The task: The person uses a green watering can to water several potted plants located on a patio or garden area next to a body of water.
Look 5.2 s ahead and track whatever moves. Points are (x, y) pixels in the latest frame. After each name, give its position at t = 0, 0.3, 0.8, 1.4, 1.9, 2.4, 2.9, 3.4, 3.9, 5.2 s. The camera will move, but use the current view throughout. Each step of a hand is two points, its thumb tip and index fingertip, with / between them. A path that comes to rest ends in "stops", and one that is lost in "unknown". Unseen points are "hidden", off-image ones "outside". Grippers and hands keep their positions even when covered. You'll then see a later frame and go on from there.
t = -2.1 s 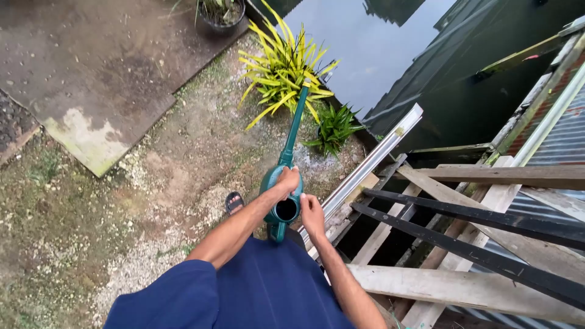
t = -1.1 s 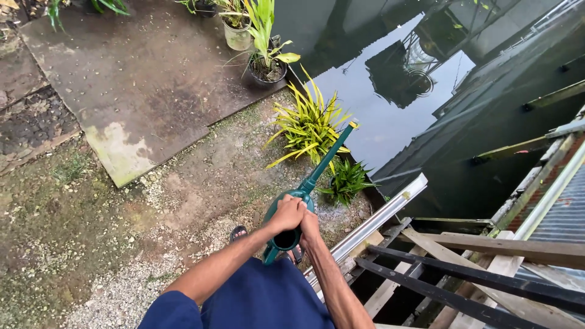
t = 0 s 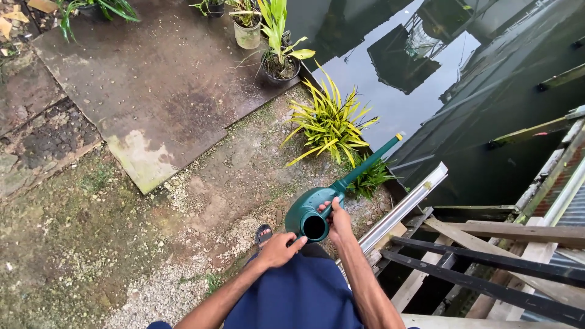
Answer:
green watering can: (314, 210) (313, 204) (303, 198) (278, 155) (254, 119) (258, 111) (248, 109) (230, 95) (248, 105) (253, 114)
left hand: (306, 238)/(294, 252) (313, 227)/(297, 243) (306, 212)/(290, 229) (277, 171)/(267, 189) (247, 133)/(232, 146) (252, 118)/(237, 132) (240, 114)/(223, 124) (221, 101)/(206, 113) (237, 107)/(221, 120) (244, 113)/(229, 124)
right hand: (336, 198)/(325, 203) (336, 190)/(325, 195) (324, 181)/(315, 187) (301, 143)/(292, 149) (279, 117)/(268, 121) (278, 111)/(268, 114) (269, 112)/(260, 113) (251, 95)/(241, 98) (271, 109)/(260, 110) (277, 119)/(267, 120)

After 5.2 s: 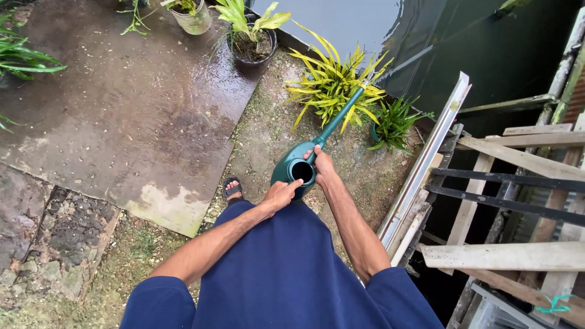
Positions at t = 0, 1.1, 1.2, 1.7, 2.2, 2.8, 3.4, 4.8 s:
green watering can: (299, 162) (271, 169) (275, 169) (287, 172) (272, 165) (285, 167) (274, 169) (263, 177)
left hand: (303, 181)/(294, 199) (277, 187)/(268, 207) (281, 188)/(271, 207) (290, 190)/(277, 207) (277, 184)/(268, 203) (289, 185)/(277, 202) (277, 187)/(267, 205) (262, 195)/(250, 213)
right hand: (316, 145)/(307, 151) (289, 148)/(280, 155) (294, 150)/(285, 156) (308, 157)/(299, 162) (291, 146)/(282, 152) (307, 151)/(297, 156) (293, 153)/(284, 158) (285, 162)/(275, 167)

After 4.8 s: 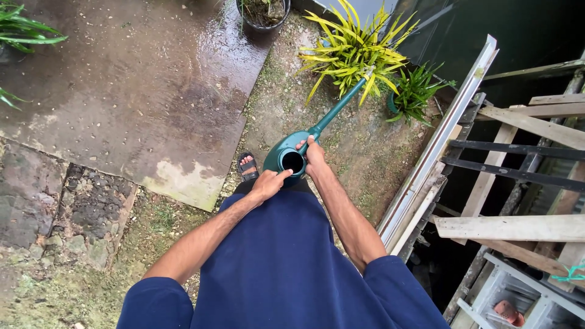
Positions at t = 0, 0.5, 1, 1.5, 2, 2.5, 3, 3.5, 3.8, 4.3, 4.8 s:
green watering can: (290, 153) (275, 151) (299, 144) (325, 131) (330, 116) (352, 112) (348, 111) (344, 109) (355, 113) (354, 112) (343, 109)
left hand: (294, 171)/(282, 189) (278, 172)/(269, 191) (305, 163)/(294, 181) (335, 148)/(323, 167) (345, 131)/(335, 152) (368, 128)/(353, 148) (366, 127)/(353, 148) (363, 125)/(351, 146) (373, 128)/(357, 149) (376, 127)/(360, 147) (362, 126)/(349, 143)
right hand: (310, 136)/(300, 141) (293, 132)/(284, 138) (318, 125)/(308, 131) (341, 112)/(331, 118) (345, 95)/(335, 102) (367, 96)/(357, 102) (360, 93)/(351, 100) (357, 89)/(347, 96) (369, 95)/(359, 101) (367, 93)/(357, 100) (358, 88)/(349, 95)

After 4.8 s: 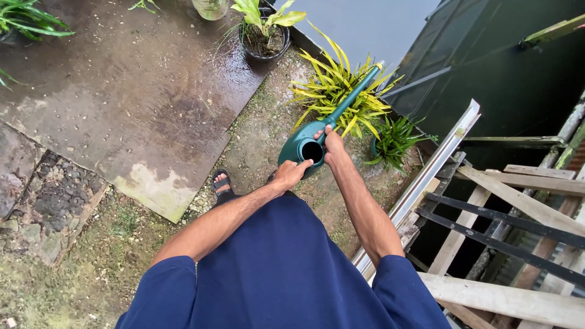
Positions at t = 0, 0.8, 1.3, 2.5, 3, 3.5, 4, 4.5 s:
green watering can: (306, 143) (313, 147) (304, 140) (319, 145) (312, 139) (321, 148) (310, 147) (304, 142)
right hand: (327, 125)/(317, 130) (333, 132)/(323, 136) (324, 122)/(315, 127) (337, 130)/(326, 135) (328, 124)/(318, 129) (337, 134)/(327, 138) (328, 132)/(318, 137) (321, 125)/(310, 131)

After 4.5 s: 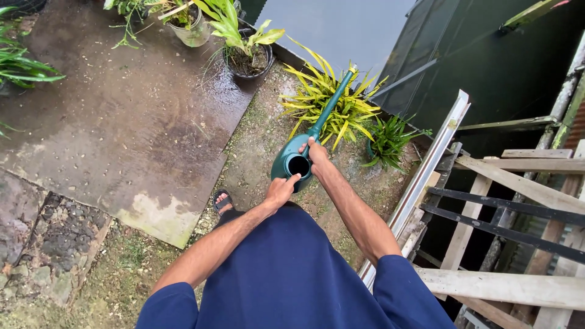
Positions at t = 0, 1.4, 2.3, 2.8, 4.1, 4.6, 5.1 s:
green watering can: (295, 156) (298, 159) (301, 168) (255, 170) (159, 140) (148, 82) (134, 69)
left hand: (303, 173)/(294, 195) (307, 176)/(298, 190) (306, 186)/(301, 197) (260, 189)/(264, 203) (157, 158)/(172, 178) (152, 102)/(156, 131) (135, 89)/(135, 118)
right hand: (311, 137)/(301, 144) (316, 138)/(308, 144) (319, 147)/(311, 154) (271, 143)/(264, 153) (177, 113)/(173, 126) (164, 60)/(156, 72) (152, 50)/(144, 60)

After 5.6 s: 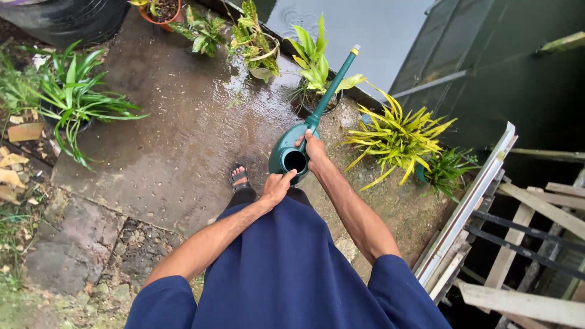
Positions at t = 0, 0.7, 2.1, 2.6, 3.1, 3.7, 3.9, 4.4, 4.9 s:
green watering can: (292, 149) (291, 148) (296, 150) (288, 144) (305, 151) (301, 148) (296, 142) (302, 140) (312, 144)
left hand: (297, 170)/(288, 192) (296, 169)/(288, 189) (301, 170)/(293, 189) (297, 163)/(290, 184) (310, 171)/(301, 188) (308, 167)/(301, 185) (306, 159)/(299, 181) (312, 158)/(304, 178) (320, 163)/(311, 182)
right hand: (308, 130)/(298, 138) (307, 128)/(298, 136) (312, 130)/(304, 138) (304, 122)/(295, 132) (323, 132)/(313, 140) (317, 128)/(308, 135) (312, 120)/(303, 129) (318, 119)/(310, 128) (328, 125)/(319, 133)

